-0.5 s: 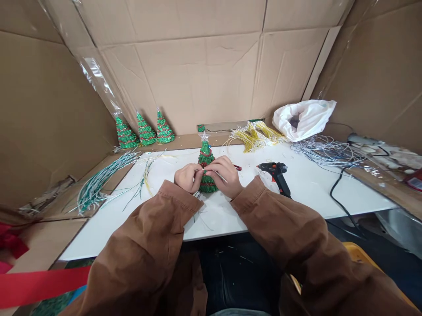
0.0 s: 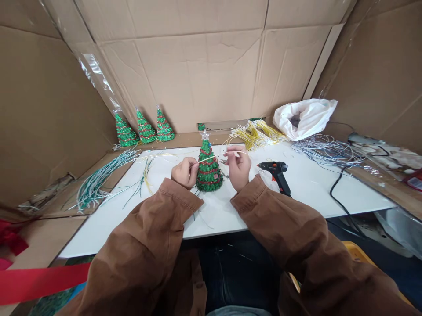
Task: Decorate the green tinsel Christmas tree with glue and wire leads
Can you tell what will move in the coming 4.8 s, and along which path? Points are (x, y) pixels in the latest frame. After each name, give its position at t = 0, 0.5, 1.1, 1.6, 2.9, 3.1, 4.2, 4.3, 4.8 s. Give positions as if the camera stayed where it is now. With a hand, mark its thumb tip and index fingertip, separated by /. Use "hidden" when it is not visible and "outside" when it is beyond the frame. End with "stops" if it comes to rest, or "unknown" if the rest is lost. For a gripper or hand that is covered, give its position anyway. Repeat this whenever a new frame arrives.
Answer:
yellow wire lead: (215, 156) (220, 163) (249, 175) (242, 181) (240, 168) (245, 153) (238, 159) (238, 163) (236, 160)
left hand: (197, 166)/(197, 166) (203, 170)/(201, 172) (213, 183)/(208, 159) (215, 181)/(210, 162) (214, 173)/(211, 160) (215, 177)/(211, 162) (214, 172)/(211, 160) (215, 174)/(212, 160) (213, 171)/(211, 160)
right hand: (227, 153)/(225, 153) (209, 165)/(209, 168) (219, 161)/(216, 163) (218, 161)/(214, 164) (220, 159)/(212, 159) (219, 157)/(217, 158) (217, 158)/(212, 159) stops

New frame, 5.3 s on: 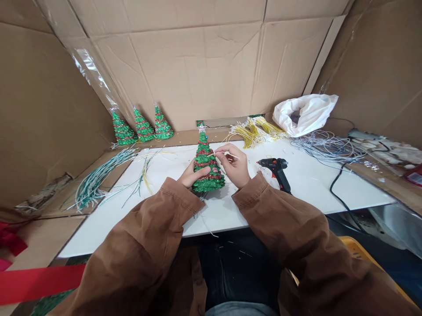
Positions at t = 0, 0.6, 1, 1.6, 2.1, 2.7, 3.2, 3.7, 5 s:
green Christmas tree with star: (206, 167) (198, 163) (195, 163) (199, 164) (198, 162) (195, 161) (195, 161) (196, 162) (192, 160)
yellow wire lead: (226, 154) (189, 136) (185, 138) (202, 137) (197, 135) (192, 134) (191, 134) (186, 137) (195, 177)
left hand: (211, 168)/(210, 157) (191, 150)/(202, 152) (188, 150)/(200, 154) (198, 154)/(208, 156) (195, 153)/(209, 157) (192, 150)/(202, 153) (193, 152)/(206, 157) (193, 152)/(203, 152) (184, 150)/(196, 151)
right hand: (216, 154)/(214, 155) (219, 153)/(216, 149) (197, 180)/(186, 173) (197, 180)/(193, 182) (196, 184)/(189, 180) (198, 181)/(194, 172) (193, 177)/(192, 176) (198, 180)/(192, 182) (197, 191)/(194, 195)

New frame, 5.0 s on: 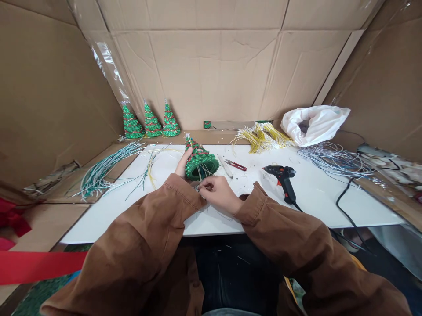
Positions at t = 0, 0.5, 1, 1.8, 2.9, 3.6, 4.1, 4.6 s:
green Christmas tree with star: (200, 160) (199, 159) (199, 161) (207, 168) (210, 171) stops
black hot glue gun: (283, 177) (283, 177) (283, 177) (265, 165) (237, 167) stops
left hand: (192, 149)/(204, 151) (189, 152)/(201, 151) (194, 149)/(204, 148) (208, 158)/(216, 162) (215, 163)/(220, 168) stops
right hand: (202, 191)/(198, 194) (203, 196)/(207, 202) (229, 204)/(227, 206) (253, 171)/(259, 172) (237, 169)/(241, 173) stops

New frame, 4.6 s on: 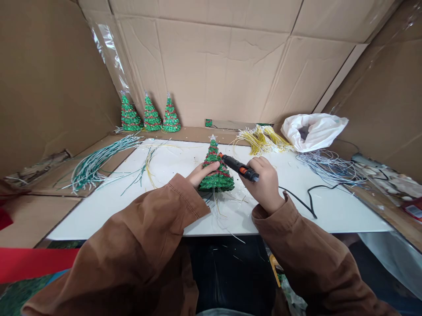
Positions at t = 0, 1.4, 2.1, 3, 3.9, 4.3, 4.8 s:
green Christmas tree with star: (215, 169) (210, 166) (208, 165) (217, 167) (214, 169) (215, 173) (212, 178)
yellow wire lead: hidden hidden hidden (201, 142) (205, 148) (207, 156) (206, 160)
black hot glue gun: (242, 169) (271, 176) (257, 190) stops
left hand: (221, 164)/(225, 169) (204, 148)/(217, 154) (199, 147)/(213, 154) (213, 155)/(223, 157) (210, 156)/(221, 158) (206, 152)/(222, 161) (205, 152)/(221, 162)
right hand: (242, 171)/(247, 175) (265, 181)/(270, 184) (250, 179)/(245, 172) (211, 178)/(198, 168) (218, 184)/(215, 188) (224, 194)/(222, 199) (220, 199)/(219, 205)

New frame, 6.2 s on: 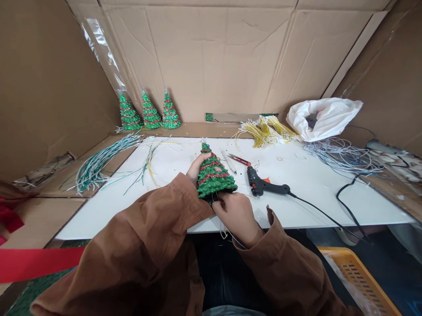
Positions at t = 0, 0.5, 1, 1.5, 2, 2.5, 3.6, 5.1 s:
white pen-like tool: (229, 162) (229, 162) (229, 162) (229, 162) (229, 162) (229, 162) (229, 162) (235, 132)
right hand: (219, 200)/(219, 206) (218, 201)/(220, 207) (218, 204)/(218, 208) (218, 205)/(218, 208) (216, 205)/(217, 206) (217, 205)/(217, 206) (218, 205)/(217, 208) (219, 152)/(211, 151)

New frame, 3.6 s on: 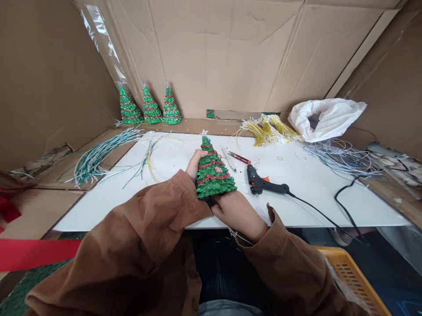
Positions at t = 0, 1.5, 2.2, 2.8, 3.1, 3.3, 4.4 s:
white pen-like tool: (229, 159) (237, 129) (233, 147) (239, 148) (239, 149) (237, 154) (242, 183)
left hand: (210, 152)/(216, 158) (209, 144)/(214, 147) (209, 142)/(214, 153) (211, 141)/(211, 152) (211, 143)/(209, 152) (213, 149)/(210, 152) (213, 153)/(211, 150)
right hand: (216, 202)/(215, 206) (219, 149)/(212, 148) (213, 157)/(212, 160) (211, 152)/(213, 159) (211, 153)/(212, 160) (211, 158)/(212, 164) (219, 170)/(225, 176)

